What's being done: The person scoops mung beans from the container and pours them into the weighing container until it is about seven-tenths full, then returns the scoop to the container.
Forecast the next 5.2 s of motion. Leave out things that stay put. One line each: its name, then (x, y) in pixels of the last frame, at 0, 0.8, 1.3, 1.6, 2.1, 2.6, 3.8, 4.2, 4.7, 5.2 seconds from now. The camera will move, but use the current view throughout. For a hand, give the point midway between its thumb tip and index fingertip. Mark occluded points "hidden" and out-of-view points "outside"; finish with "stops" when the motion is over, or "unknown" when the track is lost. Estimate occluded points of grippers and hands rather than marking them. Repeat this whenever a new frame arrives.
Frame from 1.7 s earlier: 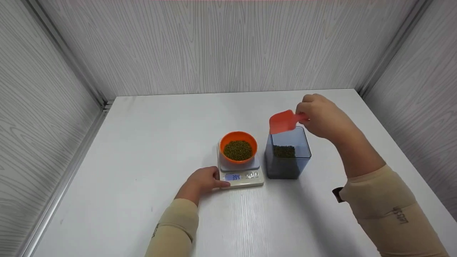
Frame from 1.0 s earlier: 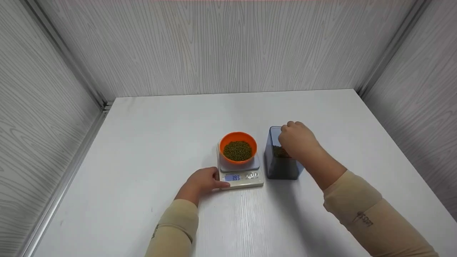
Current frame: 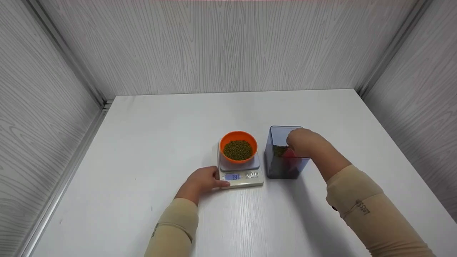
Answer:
red plastic scoop: (291, 156) (283, 156) (282, 155) (282, 154) (283, 150) (288, 149) (295, 149) (296, 149) (296, 145) (293, 137)
right hand: (291, 146) (285, 151) (285, 150) (284, 150) (288, 146) (296, 145) (305, 146) (306, 146) (306, 143) (303, 136)

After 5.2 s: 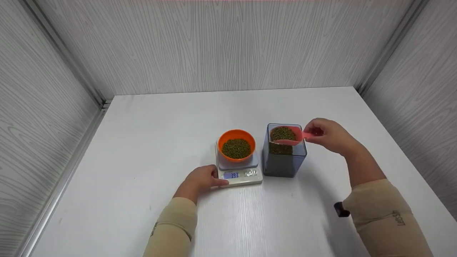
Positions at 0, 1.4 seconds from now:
red plastic scoop: (291, 135) (270, 130)
right hand: (300, 134) (280, 126)

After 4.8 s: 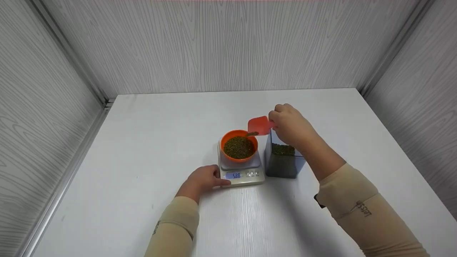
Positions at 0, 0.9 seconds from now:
red plastic scoop: (261, 126) (288, 128)
right hand: (270, 121) (299, 119)

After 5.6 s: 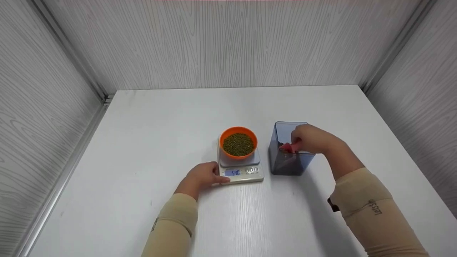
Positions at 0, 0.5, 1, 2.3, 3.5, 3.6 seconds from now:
red plastic scoop: (288, 148) (289, 148) (293, 146) (299, 146) (275, 127) (271, 127)
right hand: (291, 144) (296, 144) (302, 142) (311, 144) (287, 126) (282, 125)

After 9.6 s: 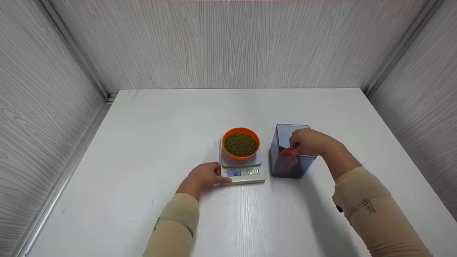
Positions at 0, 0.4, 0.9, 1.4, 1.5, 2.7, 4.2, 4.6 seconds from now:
red plastic scoop: (289, 154) (287, 153) (287, 152) (290, 148) (292, 148) (299, 145) (271, 132) hidden
right hand: (291, 148) (289, 149) (291, 147) (297, 143) (298, 143) (311, 143) (282, 127) unknown

